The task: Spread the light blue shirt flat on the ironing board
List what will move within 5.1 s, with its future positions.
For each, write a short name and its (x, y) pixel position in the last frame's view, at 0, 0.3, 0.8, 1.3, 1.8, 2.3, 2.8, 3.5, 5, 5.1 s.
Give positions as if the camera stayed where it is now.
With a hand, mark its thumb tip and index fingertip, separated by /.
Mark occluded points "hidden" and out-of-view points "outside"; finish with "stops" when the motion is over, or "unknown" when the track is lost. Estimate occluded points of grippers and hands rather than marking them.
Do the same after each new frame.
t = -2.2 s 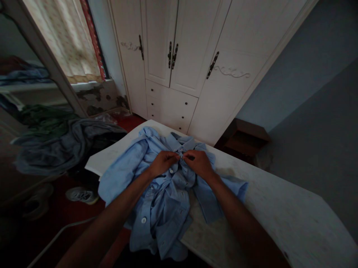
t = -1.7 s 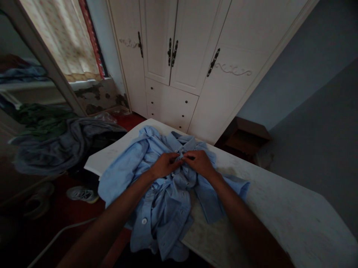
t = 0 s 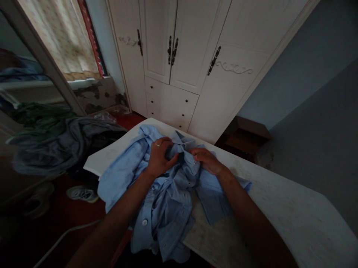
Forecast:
light blue button-up shirt: (169, 186) (169, 186) (169, 186) (169, 187) (169, 187) (168, 186) (169, 187) (168, 188) (163, 190) (163, 190)
left hand: (177, 153)/(173, 146) (177, 158)/(177, 144) (175, 156)/(179, 153) (176, 158)/(180, 149) (182, 155)/(180, 147) (182, 156)/(181, 160) (182, 158)/(182, 161) (181, 159)/(181, 161) (180, 168)/(181, 166) (180, 167)/(182, 166)
right hand: (193, 158)/(196, 160) (187, 170)/(193, 172) (177, 160)/(179, 156) (182, 155)/(183, 155) (185, 153)/(180, 156) (182, 152)/(180, 153) (184, 158)/(181, 156) (185, 158)/(184, 160) (183, 166)/(182, 166) (184, 164)/(183, 164)

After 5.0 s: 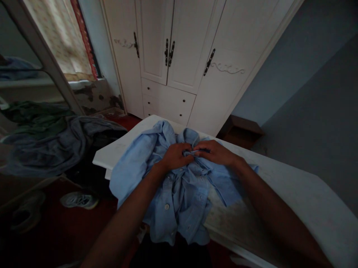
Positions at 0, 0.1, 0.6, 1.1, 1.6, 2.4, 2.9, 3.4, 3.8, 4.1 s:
left hand: (191, 156)/(191, 155) (191, 156)/(192, 155) (196, 153)/(194, 152) (193, 150)/(191, 153) (190, 146)/(190, 147) (192, 152)/(191, 152) (193, 153)/(192, 152) (194, 154)/(195, 156) (192, 153)/(191, 152) (188, 151)/(187, 146)
right hand: (195, 153)/(192, 155) (195, 152)/(193, 153) (196, 148)/(195, 150) (193, 149)/(193, 148) (194, 145)/(191, 145) (195, 149)/(193, 149) (197, 151)/(196, 153) (195, 144)/(195, 145) (200, 143)/(199, 144) (214, 135)/(213, 138)

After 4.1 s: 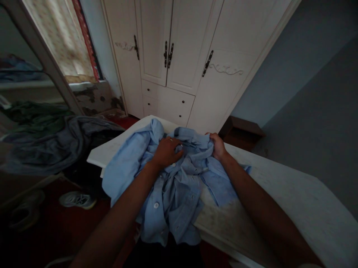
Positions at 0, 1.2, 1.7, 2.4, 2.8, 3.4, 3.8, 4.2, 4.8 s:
light blue button-up shirt: (171, 177) (178, 228) (174, 166) (171, 120) (153, 139) stops
left hand: (183, 151)/(182, 145) (172, 170)/(172, 152) unknown

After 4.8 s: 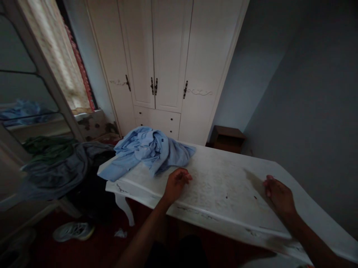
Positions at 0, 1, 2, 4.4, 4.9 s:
light blue button-up shirt: (149, 150) (147, 151) (202, 138) (195, 176) (192, 178)
left hand: (190, 176)/(188, 179) (141, 144)/(144, 140) unknown
right hand: (267, 176)/(265, 186) (163, 158)/(164, 160) outside (268, 160)/(271, 161) (264, 141)/(267, 143)

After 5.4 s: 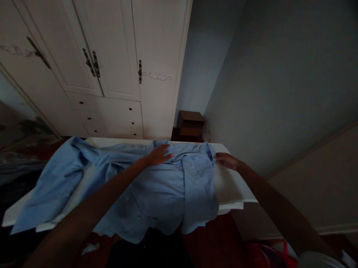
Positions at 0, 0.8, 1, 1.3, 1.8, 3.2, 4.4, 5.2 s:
left hand: (173, 155)/(170, 145) (176, 157)/(172, 148) (176, 158)/(171, 148) (175, 158)/(172, 149) (174, 158)/(171, 149) (174, 158)/(171, 149) (122, 191)/(114, 189) (138, 194)/(136, 200)
right hand: (214, 159)/(213, 159) (239, 142)/(233, 140) (229, 160)/(224, 150) (227, 163)/(226, 160) (219, 159)/(225, 155) unknown

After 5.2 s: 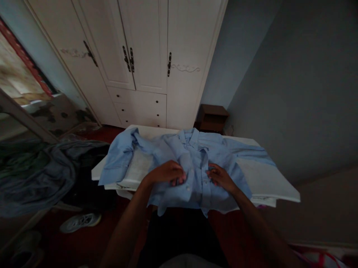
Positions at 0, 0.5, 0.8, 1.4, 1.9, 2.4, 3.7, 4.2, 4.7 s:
left hand: (182, 171)/(180, 177) (156, 140)/(154, 137) (147, 147)/(143, 147) (148, 124)/(145, 123) (177, 136)/(184, 135) (181, 135)/(183, 134) (179, 189)/(179, 182) (179, 197)/(180, 185) (174, 203)/(170, 202)
right hand: (207, 173)/(206, 166) (215, 160)/(212, 155) (220, 141)/(218, 138) (216, 131)/(215, 130) (195, 136)/(189, 135) (194, 132)/(192, 132) (203, 180)/(203, 176) (192, 189)/(188, 184) (202, 217)/(199, 207)

